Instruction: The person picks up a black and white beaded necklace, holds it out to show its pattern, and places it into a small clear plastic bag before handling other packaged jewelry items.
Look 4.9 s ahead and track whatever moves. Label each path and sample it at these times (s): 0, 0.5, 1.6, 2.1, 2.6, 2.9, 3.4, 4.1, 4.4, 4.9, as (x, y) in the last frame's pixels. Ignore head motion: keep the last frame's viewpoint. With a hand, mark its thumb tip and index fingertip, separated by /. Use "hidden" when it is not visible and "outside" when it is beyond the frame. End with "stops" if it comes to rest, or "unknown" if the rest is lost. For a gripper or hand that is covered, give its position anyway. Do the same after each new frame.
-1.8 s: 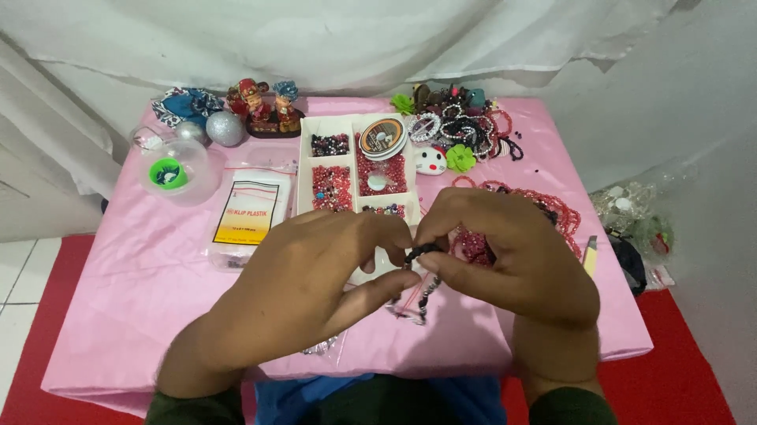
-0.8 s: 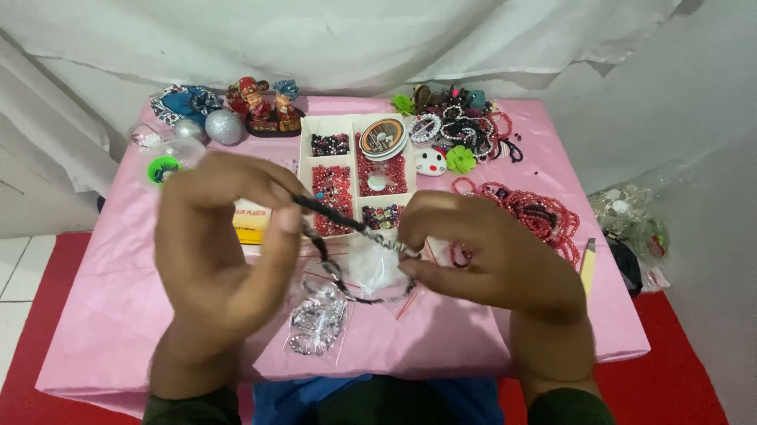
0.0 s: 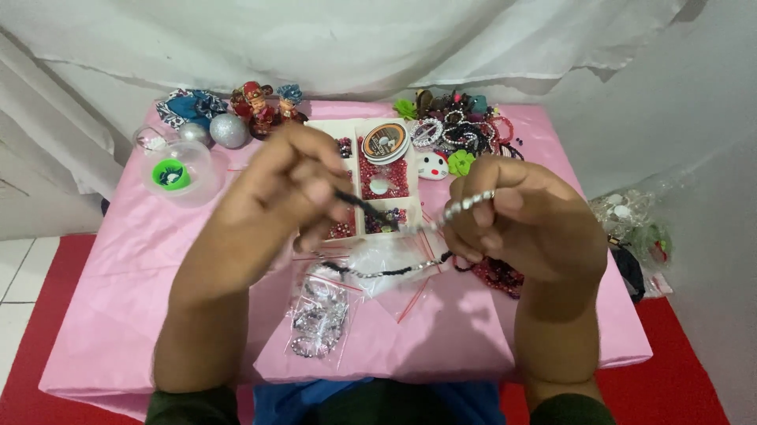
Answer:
black and white beaded necklace: (396, 234) (405, 258) (471, 166) (380, 215) (399, 220) (383, 180) (466, 189) (456, 179) (464, 152) (462, 176)
small clear zip bag: (397, 289) (397, 289) (397, 289) (397, 289) (397, 289) (397, 289) (397, 289) (411, 225) (405, 202) (407, 214)
left hand: (327, 193)/(339, 179) (409, 276)/(420, 258) (320, 137)/(332, 153) (405, 192)/(417, 190) (376, 173)/(385, 172) (346, 145)/(346, 152) (375, 286)/(379, 268) (408, 233)/(394, 227) (406, 208)/(404, 207) (400, 216)/(405, 186)
right hand: (497, 201)/(488, 226) (472, 223)/(457, 229) (690, 154)/(606, 156) (389, 218)/(380, 191) (417, 193)/(373, 171) (423, 195)/(405, 211) (495, 167)/(490, 181) (482, 163)/(467, 155) (492, 148)/(483, 159) (492, 167)/(479, 151)

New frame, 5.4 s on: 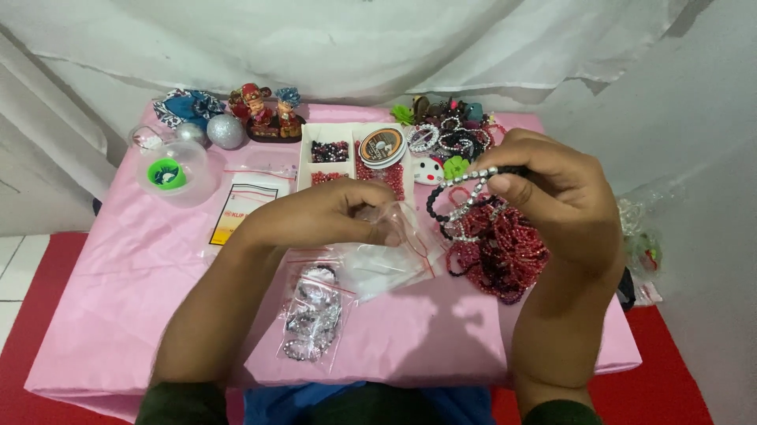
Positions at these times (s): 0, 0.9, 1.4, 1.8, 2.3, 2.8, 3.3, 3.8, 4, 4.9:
black and white beaded necklace: (461, 198) (412, 208) (377, 195) (393, 198) (399, 229) (384, 235) (378, 210) (384, 217) stops
small clear zip bag: (396, 234) (388, 234) (375, 211) (359, 220) (381, 241) (377, 238) (361, 222) (374, 232) stops
left hand: (397, 242)/(380, 235) (406, 222)/(400, 229) (358, 184)/(376, 183) (354, 206)/(370, 203) (400, 228)/(412, 222) (398, 213)/(411, 210) (372, 196)/(391, 188) (392, 216)/(402, 210) (392, 222)/(402, 216) (391, 218)/(403, 207)
right hand: (493, 180)/(476, 166) (423, 197)/(408, 178) (408, 206)/(376, 196) (459, 155)/(443, 162) (440, 178)/(421, 176) (414, 195)/(398, 191) (455, 184)/(443, 173) (437, 178)/(426, 172) (431, 182)/(417, 177) (410, 197)/(399, 195)

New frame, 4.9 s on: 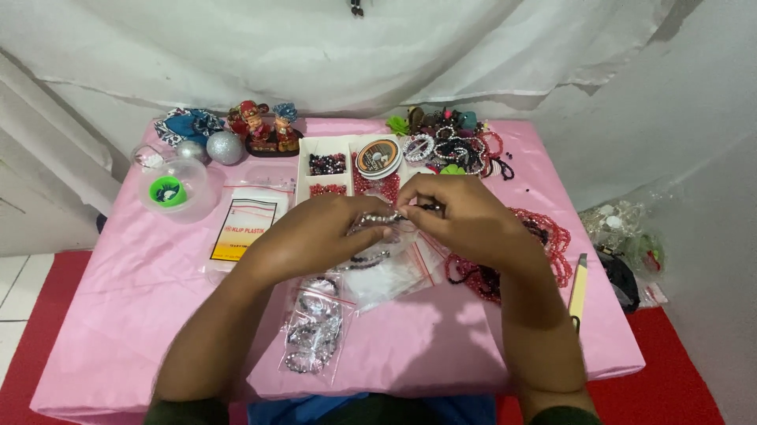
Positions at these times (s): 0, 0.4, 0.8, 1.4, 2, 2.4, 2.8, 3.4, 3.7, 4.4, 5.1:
black and white beaded necklace: (376, 234) (377, 221) (376, 231) (372, 235) (375, 238) (373, 196) (376, 202) (380, 226) (380, 225) (380, 227) (363, 239)
small clear zip bag: (369, 243) (365, 239) (364, 247) (368, 245) (370, 244) (362, 218) (364, 221) (365, 230) (374, 227) (372, 228) (363, 229)
left hand: (384, 229)/(396, 219) (372, 209)/(388, 202) (372, 219)/(388, 213) (382, 226)/(392, 211) (390, 220)/(392, 218) (363, 182)/(367, 179) (371, 188)/(371, 186) (387, 205)/(386, 199) (390, 208)/(380, 190) (388, 221)/(372, 193) (387, 218)/(366, 182)
right hand: (403, 208)/(393, 206) (426, 193)/(414, 181) (427, 191)/(410, 182) (413, 200)/(399, 194) (402, 206)/(388, 198) (420, 184)/(414, 149) (425, 171)/(408, 143) (418, 180)/(408, 171) (413, 182)/(392, 176) (407, 189)/(398, 179) (396, 212)/(376, 201)

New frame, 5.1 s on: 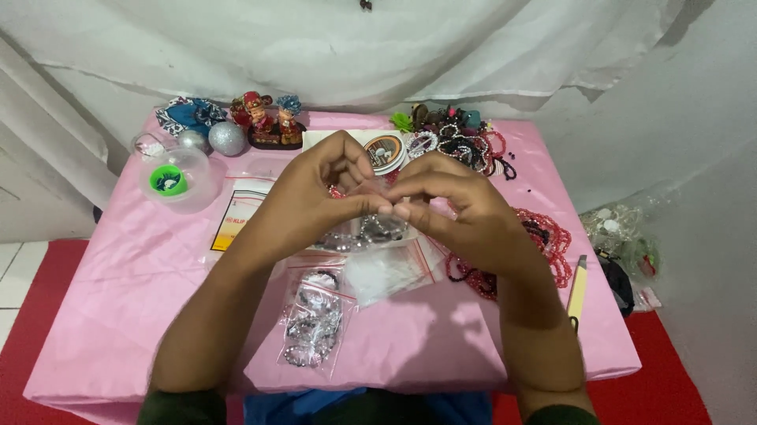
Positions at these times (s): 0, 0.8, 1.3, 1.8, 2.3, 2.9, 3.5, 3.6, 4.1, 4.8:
black and white beaded necklace: (369, 231) (397, 214) (399, 218) (396, 231) (398, 229) (394, 238) (382, 232) (378, 228) (370, 222) (401, 223)
small clear zip bag: (369, 222) (400, 196) (401, 203) (397, 215) (400, 215) (394, 229) (384, 218) (382, 215) (376, 209) (400, 211)
left hand: (394, 211)/(373, 174) (385, 219)/(381, 212) (383, 207)/(381, 202) (387, 206)/(389, 203) (380, 184)/(376, 189) (396, 209)/(394, 202) (378, 194)/(376, 192) (371, 187)/(370, 185) (356, 173)/(356, 173) (378, 201)/(385, 206)
right hand: (404, 205)/(383, 194) (440, 183)/(433, 168) (442, 175)/(430, 166) (435, 184)/(427, 175) (431, 195)/(422, 174) (400, 209)/(396, 213) (412, 205)/(411, 215) (421, 205)/(418, 216) (428, 199)/(443, 220) (483, 195)/(480, 209)

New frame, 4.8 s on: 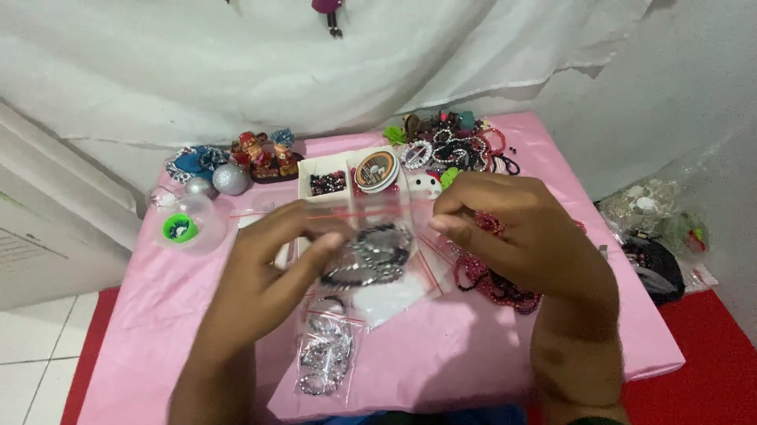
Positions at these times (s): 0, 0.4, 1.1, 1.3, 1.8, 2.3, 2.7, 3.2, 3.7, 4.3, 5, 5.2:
black and white beaded necklace: (367, 256) (287, 283) (406, 346) (431, 323) (458, 307) (458, 309) (455, 306) (454, 302) (459, 308) (385, 354) (421, 330) (423, 329)
small clear zip bag: (364, 244) (284, 270) (403, 339) (429, 314) (456, 299) (456, 300) (452, 297) (450, 294) (455, 300) (384, 347) (420, 321) (420, 320)
clear bag of silver and black beads: (328, 359) (328, 359) (328, 359) (328, 359) (324, 359) (326, 361) (325, 362) (325, 362) (324, 369) (369, 359) (416, 328) (417, 329)
clear bag of black and white beads: (328, 315) (328, 315) (328, 315) (328, 315) (328, 315) (328, 315) (328, 315) (328, 315) (328, 315) (328, 315) (321, 339) (313, 327)
left hand: (339, 238)/(351, 240) (265, 261)/(278, 263) (354, 339)/(353, 319) (320, 327)/(303, 301) (322, 331)/(312, 308) (323, 331)/(312, 307) (322, 330)/(313, 308) (321, 330)/(313, 309) (316, 327)/(315, 314) (349, 340)/(348, 326) (315, 340)/(298, 333) (303, 334)/(295, 337)
right hand: (441, 221)/(447, 231) (438, 244)/(450, 262) (424, 329)/(421, 327) (451, 306)/(451, 308) (470, 297)/(462, 283) (464, 302)/(459, 283) (469, 295)/(458, 274) (469, 294)/(459, 275) (471, 295)/(463, 280) (391, 348)/(393, 329) (429, 316)/(430, 295) (430, 315)/(429, 297)

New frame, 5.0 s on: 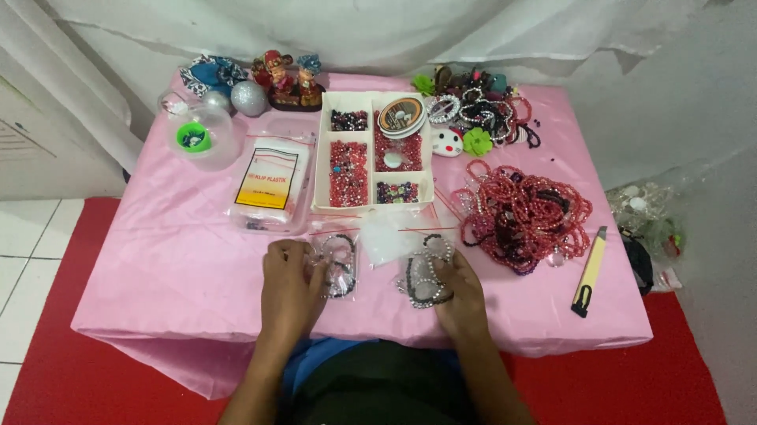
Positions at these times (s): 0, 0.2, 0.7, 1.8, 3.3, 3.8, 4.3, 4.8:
black and white beaded necklace: (426, 274) (428, 273) (401, 266) (399, 275) (383, 273) (383, 276) (395, 284) (384, 296)
small clear zip bag: (426, 266) (427, 265) (401, 259) (395, 268) (380, 267) (382, 271) (394, 278) (384, 289)
clear bag of silver and black beads: (423, 270) (424, 271) (396, 266) (389, 270) (379, 267) (381, 272) (393, 281) (385, 292)
clear bag of black and white beads: (335, 264) (330, 251) (386, 266) (384, 268) (372, 263) (376, 268) (392, 277) (382, 289)
left hand: (328, 264)/(311, 256) (319, 256)/(310, 258) (392, 273)/(385, 248) (378, 263)/(383, 240) (364, 266)/(354, 236) (362, 264)/(368, 251) (380, 271)/(388, 252) (376, 268)/(380, 253)
right hand: (436, 262)/(439, 244) (437, 261)/(438, 245) (419, 247)/(420, 232) (409, 261)/(412, 263) (382, 284)/(399, 242) (381, 288)/(395, 257) (397, 277)/(404, 249) (389, 286)/(388, 258)

